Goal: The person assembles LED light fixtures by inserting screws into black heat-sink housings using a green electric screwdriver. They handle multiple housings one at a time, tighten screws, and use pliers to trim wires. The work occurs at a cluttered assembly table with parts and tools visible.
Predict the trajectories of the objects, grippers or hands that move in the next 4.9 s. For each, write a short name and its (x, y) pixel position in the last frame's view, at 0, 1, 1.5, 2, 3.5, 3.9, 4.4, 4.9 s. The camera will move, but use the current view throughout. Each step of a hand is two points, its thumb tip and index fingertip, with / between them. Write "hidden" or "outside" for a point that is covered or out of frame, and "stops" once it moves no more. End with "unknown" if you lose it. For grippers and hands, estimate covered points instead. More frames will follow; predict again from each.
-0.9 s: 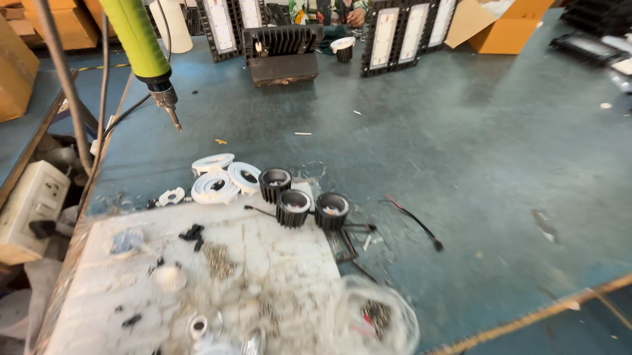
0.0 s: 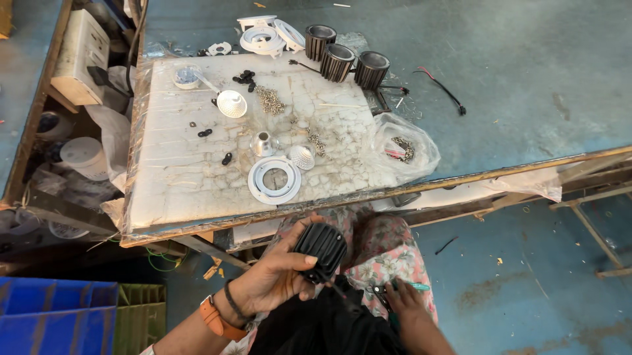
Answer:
black finned heat-sink housing with wire: (320, 250) (307, 267) (303, 275) (308, 280) (316, 287) (308, 277) (311, 286) (313, 288)
green-handled pliers: (392, 295) (373, 303) (363, 284) (365, 282) (371, 294) (376, 294) (386, 289) (375, 293)
left hand: (310, 254)/(323, 220) (312, 281)/(308, 242) (307, 289)/(298, 247) (311, 300)/(297, 254) (318, 307)/(307, 261) (308, 288)/(298, 257) (292, 287)/(309, 265) (312, 308)/(313, 266)
right hand: (389, 314)/(383, 279) (376, 321)/(368, 280) (364, 309)/(360, 255) (369, 309)/(360, 254) (384, 320)/(367, 271) (392, 317)/(377, 276) (394, 318)/(378, 266) (388, 326)/(369, 271)

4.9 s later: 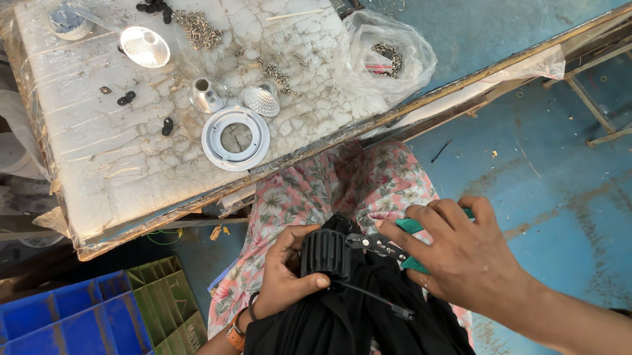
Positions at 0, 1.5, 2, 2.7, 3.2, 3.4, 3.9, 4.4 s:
green-handled pliers: (395, 248) (393, 246) (396, 240) (382, 233) (378, 232) (384, 242) (380, 236) (376, 232)
left hand: (328, 279)/(320, 229) (328, 275)/(311, 230) (324, 277)/(307, 230) (334, 278)/(307, 231) (331, 283)/(301, 234) (318, 275)/(303, 223) (316, 273)/(305, 224) (325, 273)/(309, 224)
right hand: (414, 277)/(385, 228) (414, 271)/(382, 225) (415, 268)/(387, 216) (400, 251)/(374, 218) (406, 239)/(371, 217) (402, 267)/(371, 222) (403, 261)/(364, 215) (395, 250)/(365, 218)

